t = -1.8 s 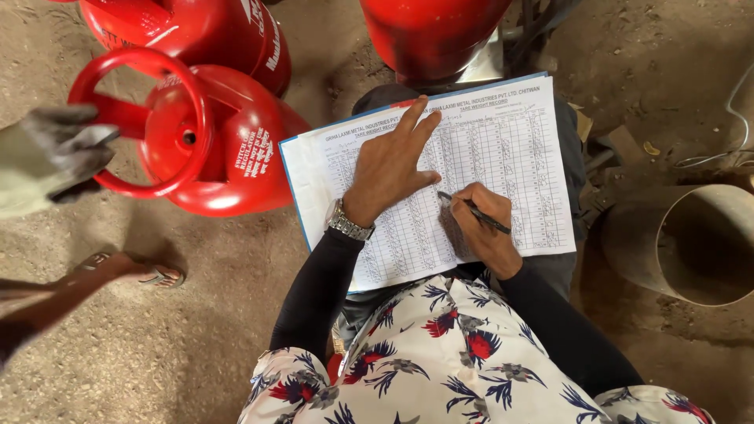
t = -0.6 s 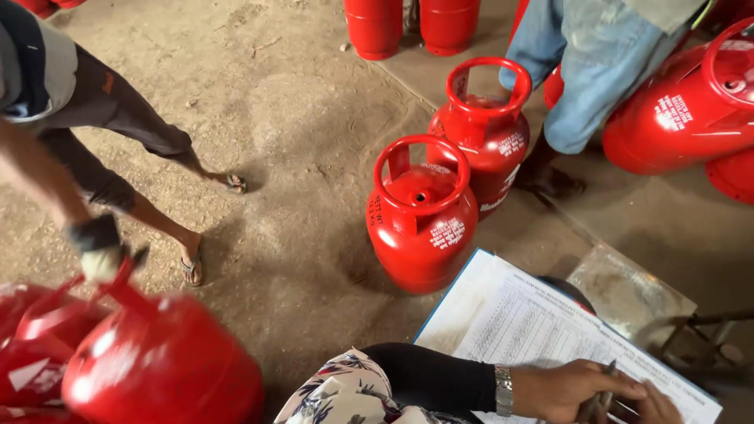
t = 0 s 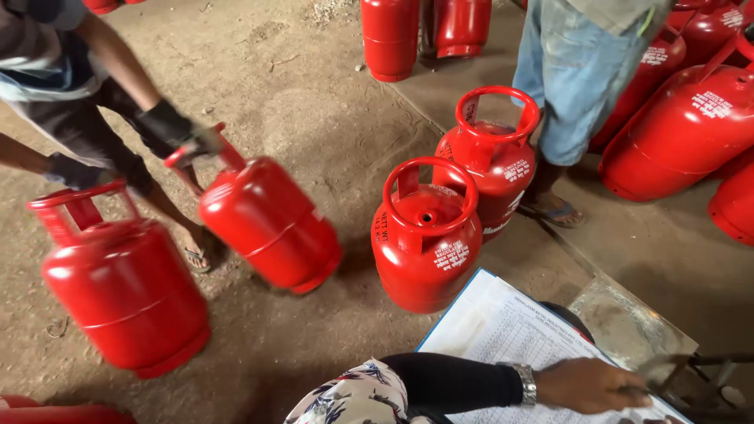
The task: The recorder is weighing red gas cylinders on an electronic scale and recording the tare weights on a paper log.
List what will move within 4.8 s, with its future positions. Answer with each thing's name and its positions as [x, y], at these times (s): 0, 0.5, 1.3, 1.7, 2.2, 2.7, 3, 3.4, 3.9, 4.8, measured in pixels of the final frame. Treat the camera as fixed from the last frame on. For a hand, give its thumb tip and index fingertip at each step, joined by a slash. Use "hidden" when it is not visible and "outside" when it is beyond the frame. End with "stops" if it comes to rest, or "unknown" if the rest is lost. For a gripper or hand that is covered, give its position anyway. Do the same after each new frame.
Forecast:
black pen: [636, 391] [632, 413] [637, 404] [638, 407] [696, 343] outside outside outside outside [610, 362]
small white chalk piece: hidden hidden outside [657, 423] [668, 416] [666, 419] outside [666, 420] [672, 415] outside
paper logbook with blue cover: [542, 359] [543, 374] [539, 400] [544, 402] [540, 394] [544, 398] [549, 409] [551, 403] [556, 407] [557, 394]
left hand: [644, 408]/[638, 401] outside/[634, 415] [648, 419]/[636, 401] outside/[639, 406] [654, 319]/[647, 329] outside outside outside outside [631, 375]/[626, 388]
right hand: [676, 407]/[689, 398] outside outside outside/[675, 422] [666, 416]/[666, 411] [660, 417]/[662, 414] [659, 420]/[660, 417] [663, 417]/[662, 416] [668, 420]/[665, 407] outside/[686, 417]

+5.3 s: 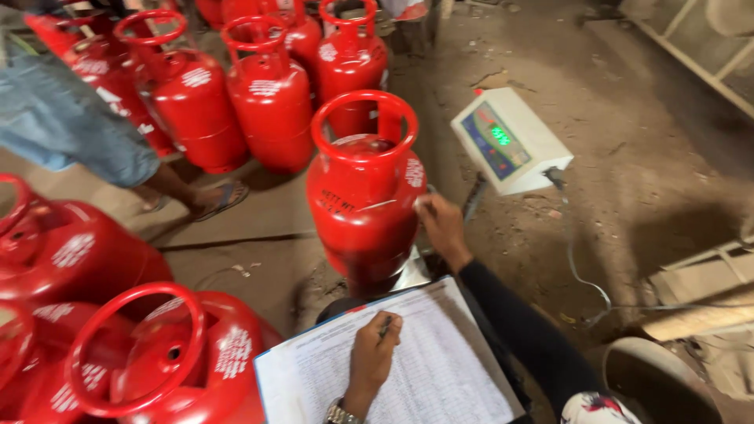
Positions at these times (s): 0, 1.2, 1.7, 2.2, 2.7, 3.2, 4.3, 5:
black pen: [384, 327] [388, 355] [491, 382] [473, 405] [463, 411] [485, 373] [439, 336] [441, 336]
paper logbook with blue cover: [395, 371] [381, 369] [381, 369] [379, 362] [383, 364] [381, 365] [386, 365] [388, 367]
left hand: [397, 316]/[401, 325] [375, 327]/[404, 319] [443, 368]/[441, 353] [454, 372]/[435, 337] [400, 329]/[408, 327] [333, 349]/[337, 344] [312, 373]/[304, 386] [313, 374]/[304, 388]
right hand: [418, 205]/[418, 205] [410, 348]/[403, 341] [480, 379]/[492, 373] [461, 400]/[461, 365] [442, 415]/[443, 381] [487, 386]/[472, 348] [426, 329]/[428, 335] [429, 327]/[431, 334]

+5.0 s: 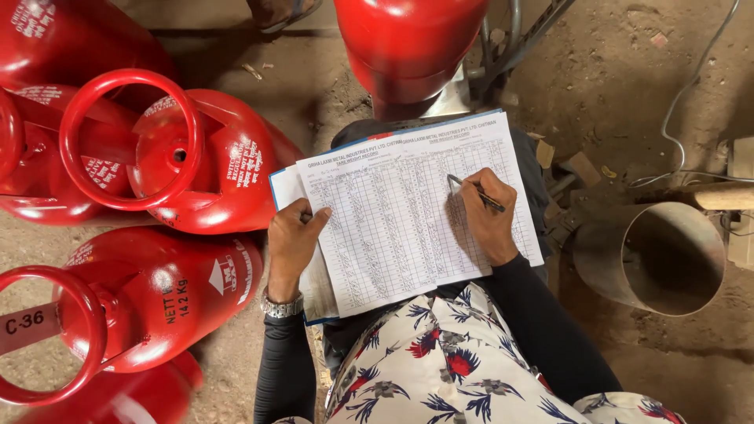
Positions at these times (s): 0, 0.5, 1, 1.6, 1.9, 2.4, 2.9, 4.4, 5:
black pen: [477, 194] [479, 195] [388, 226] [401, 172] [409, 181] [420, 185] [418, 187] [418, 192] [399, 108]
small white chalk piece: hidden hidden hidden hidden hidden hidden hidden [449, 160] [439, 173]
paper logbook with blue cover: [409, 216] [413, 225] [363, 229] [366, 214] [360, 218] [359, 219] [381, 198] [383, 225] [394, 234]
left hand: [328, 210]/[318, 221] [352, 216]/[338, 203] [401, 209]/[408, 211] [413, 178]/[416, 175] [422, 193]/[418, 183] [429, 200]/[422, 189] [429, 202]/[421, 194] [430, 205]/[421, 196] [337, 50]/[343, 52]
right hand: [465, 182]/[466, 191] [468, 194]/[471, 202] [422, 210]/[416, 186] [457, 139]/[461, 139] [438, 157]/[441, 155] [443, 143]/[444, 139] [459, 138]/[457, 133] [452, 160]/[454, 154] [439, 179]/[439, 173]

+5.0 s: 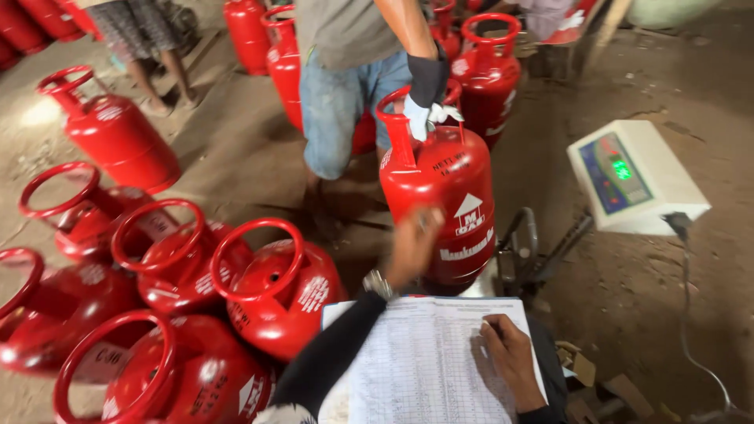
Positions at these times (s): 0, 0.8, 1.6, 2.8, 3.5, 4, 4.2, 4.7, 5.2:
black pen: [463, 260] [459, 177] [480, 172] [437, 323] [445, 327] [431, 329] [436, 358] [465, 371] [486, 372]
small white chalk piece: [484, 323] [488, 320] [488, 319] [512, 252] [510, 221] hidden hidden hidden hidden
paper logbook with blue cover: [436, 367] [435, 367] [433, 370] [436, 356] [434, 369] [424, 353] stops
left hand: [438, 215]/[438, 218] [470, 176]/[460, 161] [492, 174]/[486, 170] [454, 319]/[452, 330] [459, 326]/[453, 330] [432, 313]/[459, 313] [430, 328]/[462, 339] [367, 352]/[354, 346] [389, 353]/[379, 356]
right hand: [484, 327]/[483, 323] [483, 322]/[484, 319] [485, 320]/[485, 318] [511, 257]/[515, 246] [511, 221]/[512, 221] [454, 331]/[455, 323] [436, 361]/[433, 346] [457, 372]/[458, 357] [468, 372]/[471, 358]

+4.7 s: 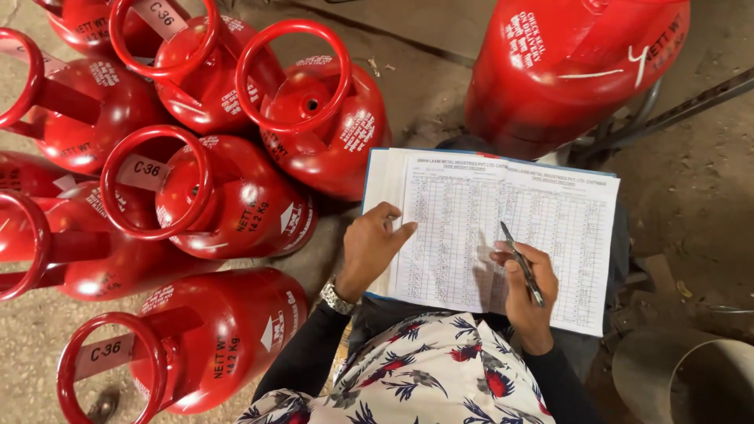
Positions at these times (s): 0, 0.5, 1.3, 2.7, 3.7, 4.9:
black pen: [521, 263] [549, 270] [567, 309] [561, 312] [517, 239] hidden
paper logbook with blue cover: [489, 239] [486, 238] [496, 222] [489, 216] [491, 242] [495, 244]
left hand: [413, 227]/[399, 218] [439, 233]/[427, 234] [537, 246]/[562, 204] [536, 246]/[560, 206] [543, 239]/[560, 237] outside
right hand: [512, 262]/[515, 248] [529, 267]/[534, 253] [552, 288]/[556, 281] [549, 289]/[553, 294] [576, 251]/[582, 244] [551, 238]/[553, 232]

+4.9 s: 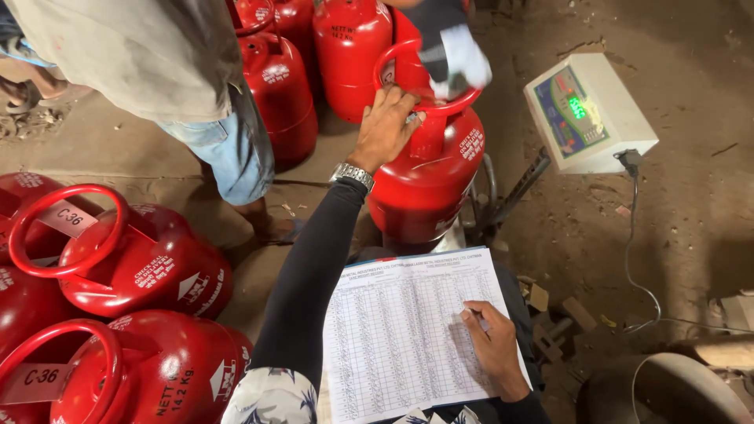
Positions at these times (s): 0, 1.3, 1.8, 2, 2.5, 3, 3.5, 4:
black pen: hidden [404, 285] [416, 292] [415, 292] [415, 299] [401, 300] [496, 379] [492, 383]
small white chalk piece: hidden [480, 311] [476, 190] [463, 160] [463, 167] hidden hidden hidden
paper logbook with blue cover: [418, 336] [395, 344] [404, 328] [406, 330] [400, 345] [398, 359] [394, 331] [403, 336]
left hand: [423, 119]/[414, 103] [419, 281]/[422, 293] [430, 287]/[429, 293] [430, 288]/[429, 293] [428, 297]/[425, 301] [409, 287]/[429, 283] [440, 335]/[453, 345] [452, 349]/[451, 340]
right hand: [464, 313]/[465, 306] [479, 318]/[473, 304] [473, 195]/[479, 185] [464, 160]/[467, 156] [463, 168]/[464, 169] [459, 267]/[460, 261] [479, 368]/[491, 365] [467, 395]/[492, 356]

